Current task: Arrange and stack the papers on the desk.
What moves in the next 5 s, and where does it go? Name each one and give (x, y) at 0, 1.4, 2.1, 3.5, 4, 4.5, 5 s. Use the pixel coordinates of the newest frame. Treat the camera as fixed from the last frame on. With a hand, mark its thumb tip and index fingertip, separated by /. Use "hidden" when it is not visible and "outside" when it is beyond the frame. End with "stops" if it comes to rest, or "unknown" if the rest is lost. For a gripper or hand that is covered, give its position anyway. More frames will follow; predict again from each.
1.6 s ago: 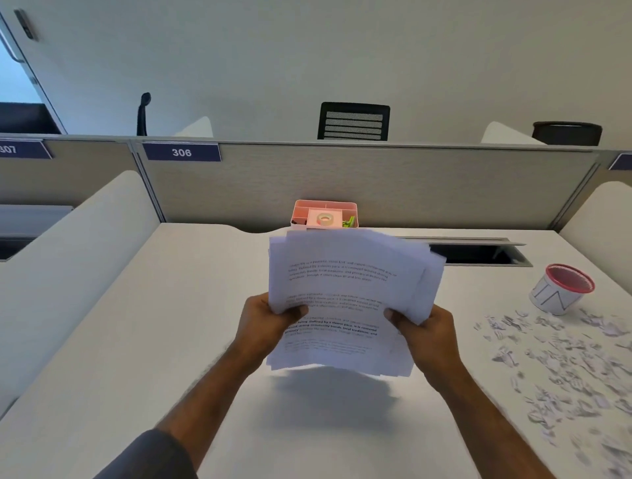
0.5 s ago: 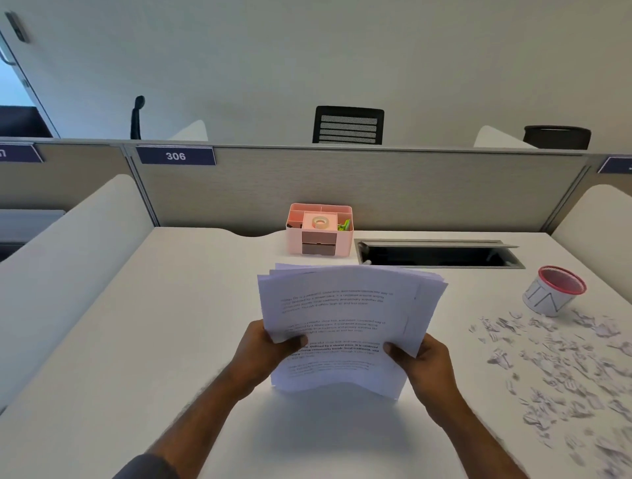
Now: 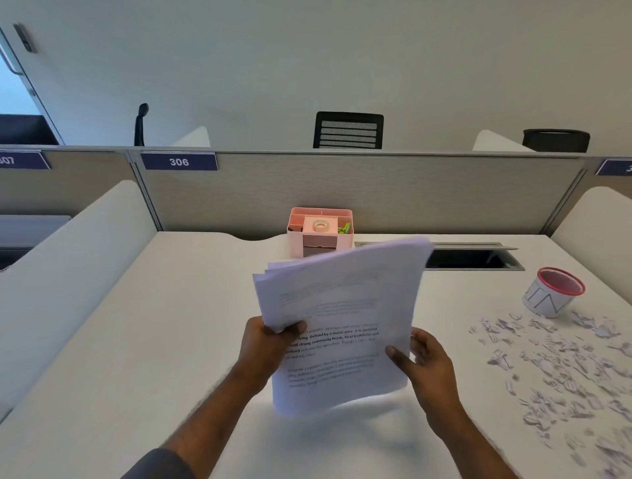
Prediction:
stack of printed white papers: (342, 326) (329, 322) (340, 334) (338, 338) (332, 346) (322, 340) (310, 335)
left hand: (304, 326)/(302, 320) (253, 306)/(258, 304) (259, 282)/(277, 307) (280, 361)/(273, 344) (272, 341)/(248, 327) (295, 338)/(293, 332) (274, 334)/(276, 326)
right hand: (386, 349)/(399, 331) (389, 318)/(386, 310) (426, 285)/(403, 308) (389, 365)/(391, 354) (386, 372)/(385, 359) (350, 392)/(357, 368) (382, 332)/(399, 313)

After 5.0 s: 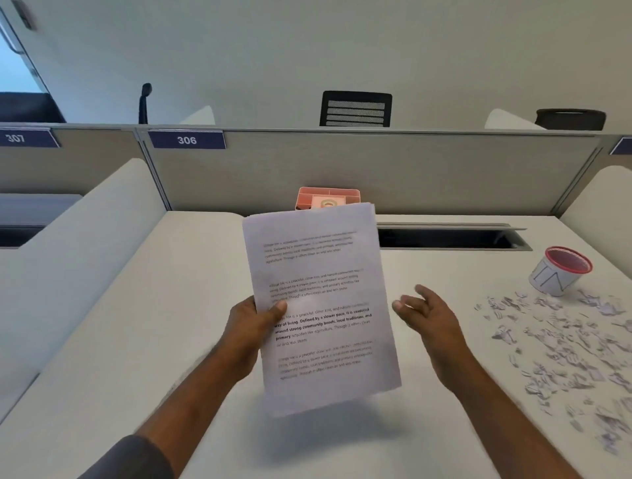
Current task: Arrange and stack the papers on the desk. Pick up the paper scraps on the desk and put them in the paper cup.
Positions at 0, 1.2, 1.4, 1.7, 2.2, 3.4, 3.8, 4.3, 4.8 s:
stack of printed white papers: (321, 306) (330, 303) (317, 276) (261, 282) (186, 281) (161, 287) (159, 286) (151, 287) (151, 287)
left hand: (286, 305)/(288, 298) (289, 337)/(293, 328) (277, 320)/(279, 314) (224, 318)/(226, 314) (146, 307)/(148, 307) (122, 306)/(94, 309) (134, 302)/(114, 297) (248, 314)/(227, 282) (378, 345)/(350, 304)
right hand: (391, 303)/(408, 287) (363, 352)/(355, 343) (353, 330)/(350, 318) (303, 336)/(300, 320) (212, 323)/(211, 307) (164, 310)/(176, 315) (198, 312)/(211, 308) (284, 324)/(306, 293) (429, 347)/(454, 311)

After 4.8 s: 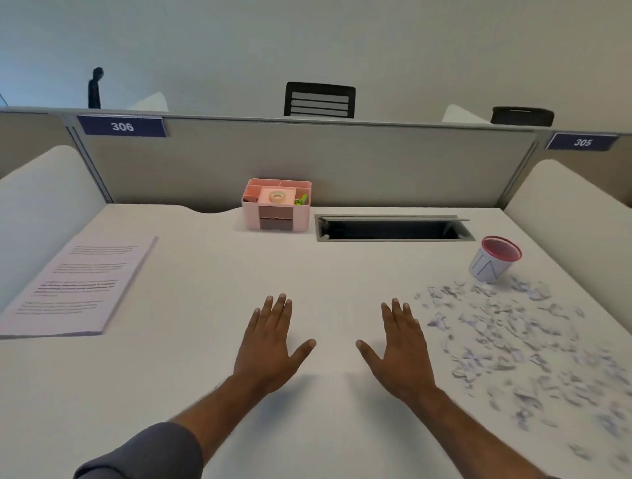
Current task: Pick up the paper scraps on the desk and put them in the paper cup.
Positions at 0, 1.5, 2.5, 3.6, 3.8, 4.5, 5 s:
bunch of paper scraps: hidden (489, 301) (503, 241) hidden hidden hidden hidden
bunch of paper scraps: hidden (523, 291) (523, 291) (504, 302) (523, 268) (529, 230) hidden
left hand: (309, 337)/(286, 296) (417, 297)/(399, 277) stops
right hand: (361, 337)/(387, 300) (491, 309)/(480, 284) (504, 239)/(499, 231) (495, 308)/(481, 305) (507, 279)/(500, 277) (513, 232)/(507, 229) (453, 294)/(442, 277)

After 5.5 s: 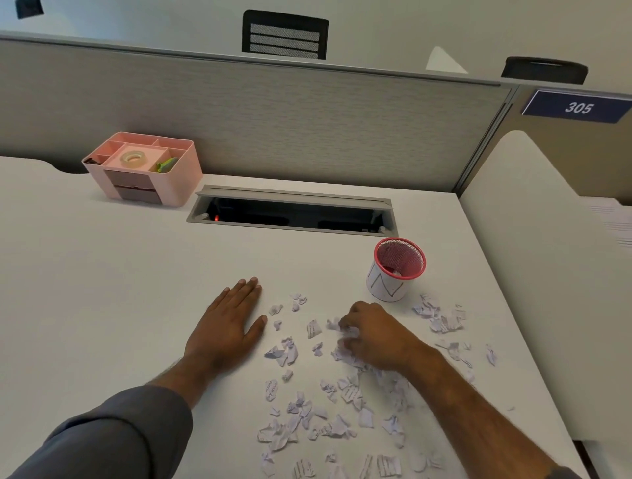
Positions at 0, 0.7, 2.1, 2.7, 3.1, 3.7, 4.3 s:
bunch of paper scraps: (341, 328) (380, 291) hidden hidden hidden hidden hidden
bunch of paper scraps: (283, 352) (283, 352) (278, 349) (374, 277) (401, 248) hidden hidden
bunch of paper scraps: hidden hidden hidden (318, 333) (318, 333) (318, 333) (309, 356)
right hand: (340, 337)/(337, 325) (375, 294)/(365, 288) (282, 351)/(283, 334) (375, 279)/(363, 274) (403, 239)/(400, 232) (308, 305)/(312, 284) (310, 350)/(305, 355)

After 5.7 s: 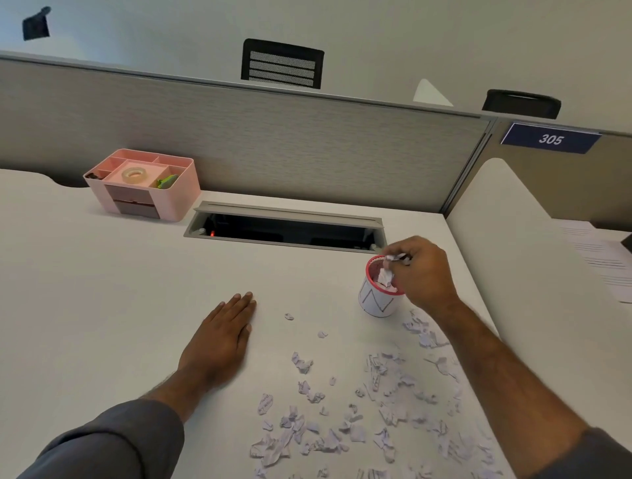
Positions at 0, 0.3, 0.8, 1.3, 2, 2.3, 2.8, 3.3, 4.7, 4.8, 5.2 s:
bunch of paper scraps: (389, 363) (389, 363) (389, 363) (392, 380) (386, 376) (406, 307) (400, 260) hidden hidden hidden hidden
bunch of paper scraps: hidden hidden hidden (364, 387) (364, 387) (364, 387) (364, 387) (364, 387) (408, 245) (404, 250) hidden
left hand: (244, 322)/(252, 296) (244, 322)/(252, 296) (250, 328)/(250, 298) (261, 352)/(250, 312) (263, 349)/(252, 310) stops
right hand: (388, 259)/(385, 251) (385, 267)/(384, 254) (402, 309)/(393, 300) (382, 392)/(378, 347) (389, 370)/(378, 365) (397, 307)/(394, 298) (392, 265)/(390, 251) (361, 351)/(356, 336) (406, 243)/(401, 236) (401, 245)/(397, 238) (402, 251)/(396, 244)

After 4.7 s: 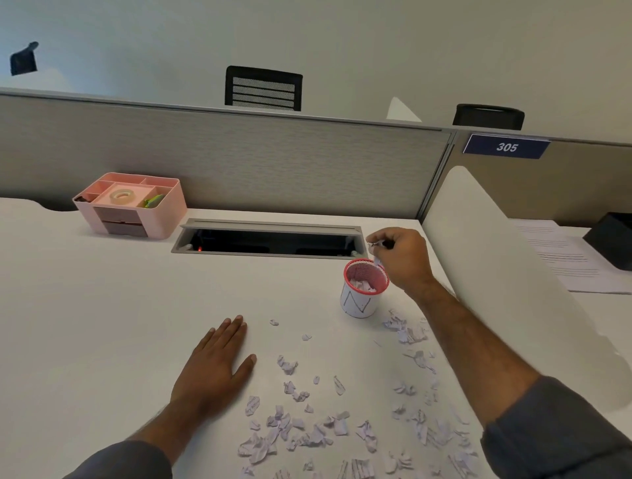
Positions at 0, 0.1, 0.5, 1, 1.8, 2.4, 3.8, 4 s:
bunch of paper scraps: (286, 365) (286, 365) (286, 365) (291, 378) (300, 399) (366, 265) hidden hidden
bunch of paper scraps: (328, 429) (328, 429) (328, 429) (328, 429) (328, 429) (328, 429) (310, 422) (321, 404)
right hand: (376, 245)/(371, 239) (372, 247)/(369, 242) (374, 253)/(368, 247) (274, 345)/(279, 315) (310, 409)/(300, 404) (363, 267)/(360, 260) (313, 413)/(306, 416) (328, 397)/(314, 399)

